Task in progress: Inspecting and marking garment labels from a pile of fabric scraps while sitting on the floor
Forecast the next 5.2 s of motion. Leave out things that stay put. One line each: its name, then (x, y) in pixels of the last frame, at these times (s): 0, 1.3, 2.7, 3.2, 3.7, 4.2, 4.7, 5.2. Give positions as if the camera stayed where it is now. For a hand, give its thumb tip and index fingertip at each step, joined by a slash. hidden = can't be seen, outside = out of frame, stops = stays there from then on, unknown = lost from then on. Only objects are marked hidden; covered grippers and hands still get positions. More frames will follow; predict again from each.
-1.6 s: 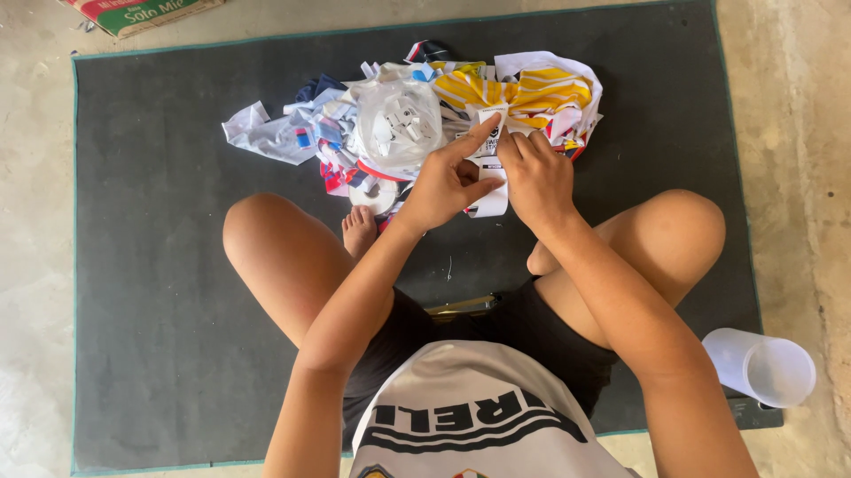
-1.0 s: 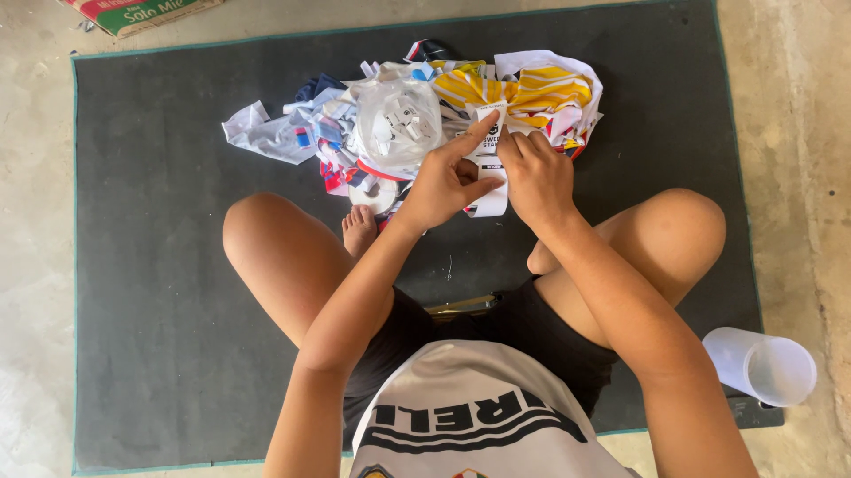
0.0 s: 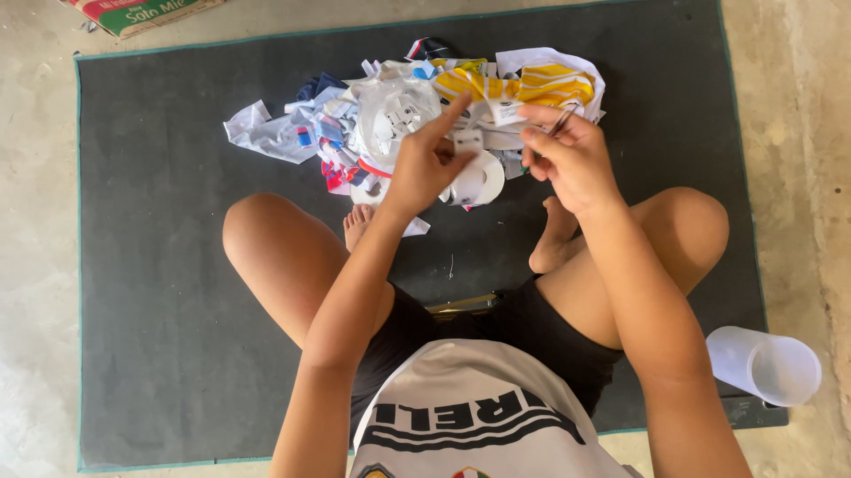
small thread snips: (558, 125) (546, 134) (506, 161) (515, 139) (522, 157) (526, 154) (528, 154) (507, 156)
white printed label ribbon: (503, 114) (495, 132) (460, 143) (457, 132) (462, 158) (471, 145) (468, 154) (493, 168)
left hand: (466, 153)/(463, 93) (492, 162)/(477, 94) (461, 148)/(462, 115) (457, 150)/(447, 101) (465, 177)/(465, 129) (475, 173)/(470, 111) (473, 172)/(472, 123) (490, 187)/(488, 130)
right hand: (525, 133)/(522, 111) (514, 145)/(510, 123) (500, 179)/(503, 156) (503, 154)/(508, 139) (516, 173)/(523, 155) (522, 171)/(529, 155) (516, 163)/(521, 152) (499, 175)/(491, 164)

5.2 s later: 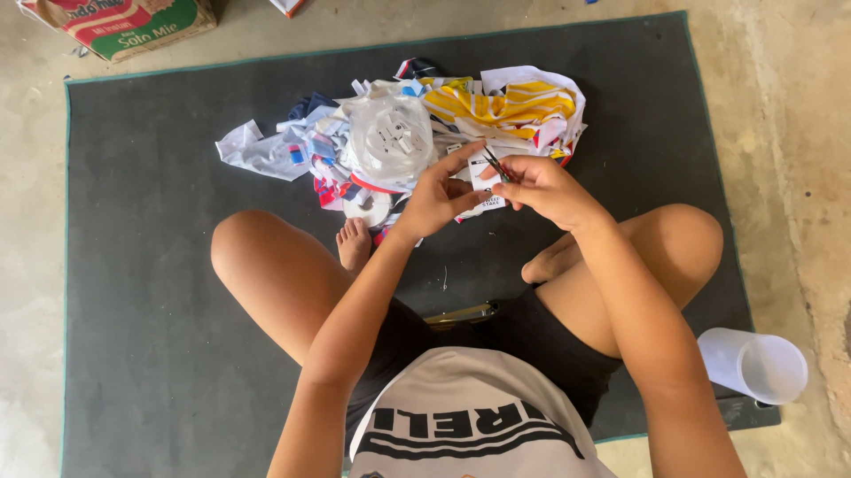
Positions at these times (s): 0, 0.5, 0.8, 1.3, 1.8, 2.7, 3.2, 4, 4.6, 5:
small thread snips: (499, 167) (493, 174) (510, 151) (524, 161) (525, 158) (518, 165) (518, 164) (506, 171) stops
white printed label ribbon: (485, 179) (473, 178) (455, 175) (454, 163) (463, 165) (475, 157) (477, 157) stops
left hand: (483, 197)/(480, 144) (473, 189)/(473, 154) (459, 172)/(457, 144) (461, 183)/(460, 134) (471, 180)/(471, 141) (486, 201)/(485, 141) (489, 204)/(486, 137) stops
right hand: (492, 186)/(483, 176) (486, 193)/(480, 180) (500, 174)/(499, 171) (509, 169)/(517, 160) (519, 166)/(531, 154) (518, 151)/(528, 145) (521, 146)/(532, 139) (507, 155)/(519, 143) stops

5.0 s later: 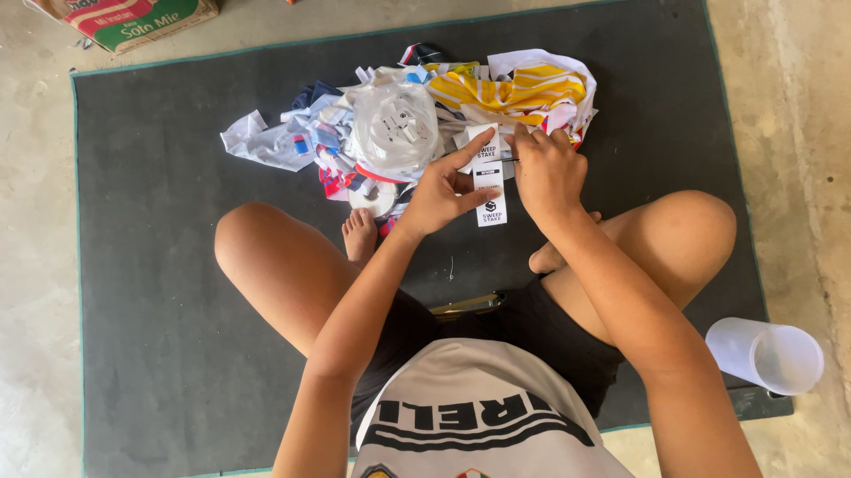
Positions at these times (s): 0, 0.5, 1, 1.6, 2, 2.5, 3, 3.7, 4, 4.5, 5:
small thread snips: (511, 159) (510, 162) (509, 163) (507, 163) (506, 163) (509, 154) (542, 153) (571, 119) (556, 106) (550, 110) (534, 129)
white printed label ribbon: (485, 143) (487, 144) (488, 145) (489, 146) (489, 146) (483, 140) (481, 143) (503, 107) (489, 102) (483, 113) (473, 126)
white cut garment label: (491, 194) (492, 195) (493, 196) (493, 196) (492, 196) (489, 194) (489, 195) (441, 183) hidden hidden hidden
left hand: (495, 195)/(492, 129) (496, 195)/(494, 128) (497, 197)/(495, 132) (498, 196)/(495, 131) (499, 197)/(496, 131) (494, 194)/(491, 126) (495, 194)/(492, 125) (453, 170)/(447, 142) (408, 160)/(397, 150) (416, 126)/(382, 117) (457, 164)/(453, 105)
right hand: (507, 142)/(520, 130) (506, 143)/(518, 132) (506, 144)/(517, 134) (506, 145)/(515, 136) (508, 146)/(515, 139) (518, 146)/(528, 142) (504, 161)/(494, 151) (531, 104)/(527, 95) (513, 93)/(510, 84) (506, 102)/(502, 93) (494, 132)/(487, 120)

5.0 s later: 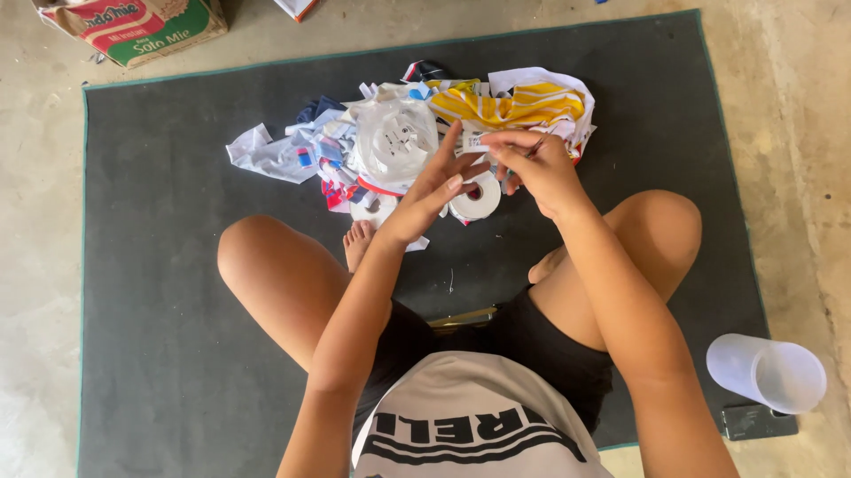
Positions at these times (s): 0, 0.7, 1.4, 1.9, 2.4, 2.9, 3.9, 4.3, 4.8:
small thread snips: (535, 146) (521, 180) (503, 227) (513, 212) (533, 188) (540, 170) (519, 179) (523, 168) (513, 168)
white printed label ribbon: (475, 142) (462, 178) (453, 197) (450, 201) (458, 187) (469, 178) (456, 150) (462, 167) (473, 171)
left hand: (459, 180)/(456, 122) (445, 166)/(468, 135) (436, 164)/(460, 129) (433, 188)/(461, 130) (451, 188)/(458, 132) (461, 174)/(468, 150) (468, 179)/(453, 130) (472, 185)/(466, 137) (486, 200)/(480, 141)
right hand: (495, 149)/(488, 137) (483, 202)/(475, 197) (478, 254)/(469, 256) (483, 234)/(472, 233) (489, 207)/(478, 203) (494, 187)/(484, 182) (492, 190)/(486, 177) (508, 164)/(506, 154) (523, 161)/(527, 147)

